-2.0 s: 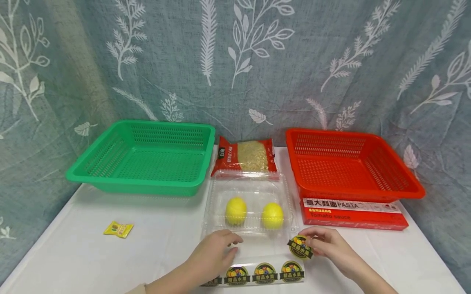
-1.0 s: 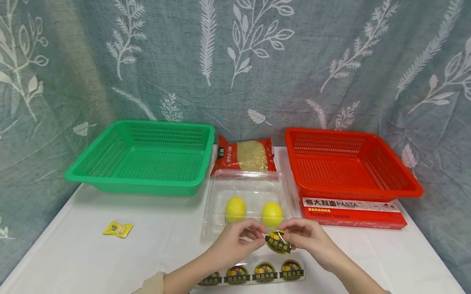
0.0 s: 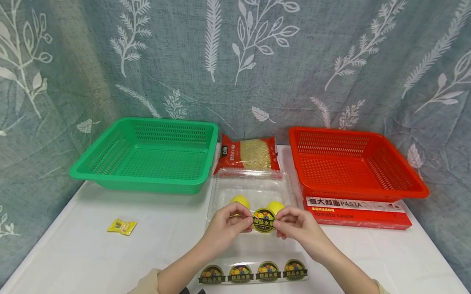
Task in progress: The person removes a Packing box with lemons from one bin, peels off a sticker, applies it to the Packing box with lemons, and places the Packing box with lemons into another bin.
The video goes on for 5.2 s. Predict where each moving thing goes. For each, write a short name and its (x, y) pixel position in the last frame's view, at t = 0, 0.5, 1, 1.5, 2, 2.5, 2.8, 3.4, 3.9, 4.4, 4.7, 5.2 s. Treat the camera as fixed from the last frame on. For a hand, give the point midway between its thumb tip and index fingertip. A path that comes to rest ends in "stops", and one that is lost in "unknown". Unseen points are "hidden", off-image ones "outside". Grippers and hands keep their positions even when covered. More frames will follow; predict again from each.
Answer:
black and gold fruit sticker: (263, 220) (261, 216) (258, 207) (256, 196) (255, 190) (255, 190) (254, 191) stops
left hand: (243, 216) (241, 214) (239, 205) (238, 194) stops
right hand: (264, 221) (262, 216) (258, 206) (256, 196) (254, 189) (254, 190) stops

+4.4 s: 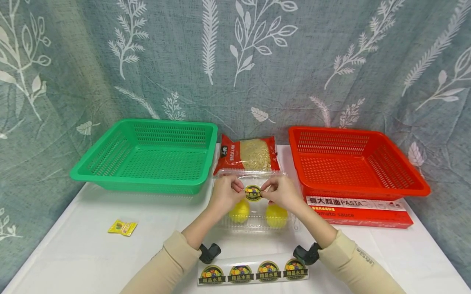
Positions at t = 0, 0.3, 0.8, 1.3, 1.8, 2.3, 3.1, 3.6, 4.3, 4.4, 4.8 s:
left hand: (233, 191) (235, 190) (237, 191) (237, 194) (235, 188) (226, 181) (213, 187) (210, 191) (210, 190) (210, 189) (210, 186)
right hand: (251, 192) (250, 191) (252, 193) (253, 195) (259, 187) (265, 185) (272, 187) (278, 187) (301, 190) (308, 189) (326, 190)

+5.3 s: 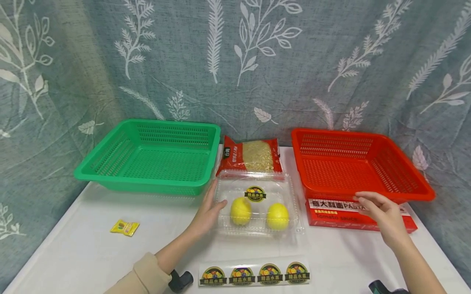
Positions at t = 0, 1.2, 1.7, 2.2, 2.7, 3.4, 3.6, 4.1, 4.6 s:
black and gold fruit sticker: (255, 194) hidden (257, 188) (255, 188) (258, 186) (264, 178) (266, 175) (273, 163) (285, 152)
clear plastic box with two lemons: (256, 204) hidden (258, 197) (256, 197) (259, 195) (266, 188) (268, 186) (275, 173) (288, 163)
right hand: (347, 195) (362, 193) (366, 190) (366, 188) (367, 188) (366, 188) (366, 187) stops

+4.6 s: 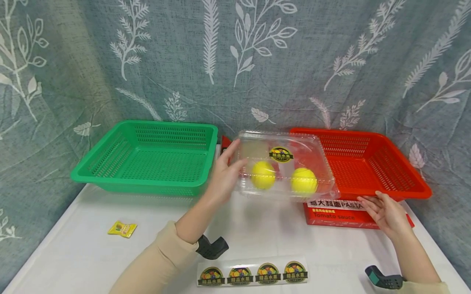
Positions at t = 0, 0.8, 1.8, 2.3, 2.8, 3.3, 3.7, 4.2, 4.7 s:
black and gold fruit sticker: (280, 154) (304, 146) (328, 143) (339, 141) (346, 145) (345, 147) (345, 152) (343, 155) (342, 158)
clear plastic box with two lemons: (283, 165) (307, 157) (330, 154) (340, 151) (347, 154) (345, 157) (344, 160) (341, 163) (340, 164)
left hand: (234, 148) (257, 139) (283, 139) (294, 137) (304, 140) (304, 141) (307, 143) (309, 148) (310, 150)

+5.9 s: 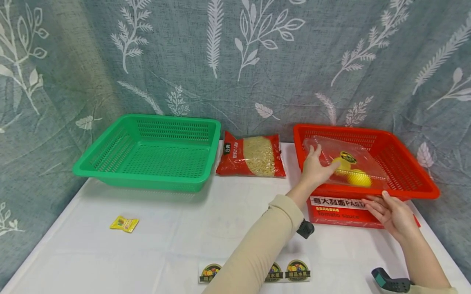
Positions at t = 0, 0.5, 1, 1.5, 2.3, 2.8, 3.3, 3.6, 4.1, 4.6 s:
left hand: (316, 152) (318, 158) (318, 160) (317, 162) (317, 164) (316, 166) (316, 166) (316, 165) (318, 160) (315, 156)

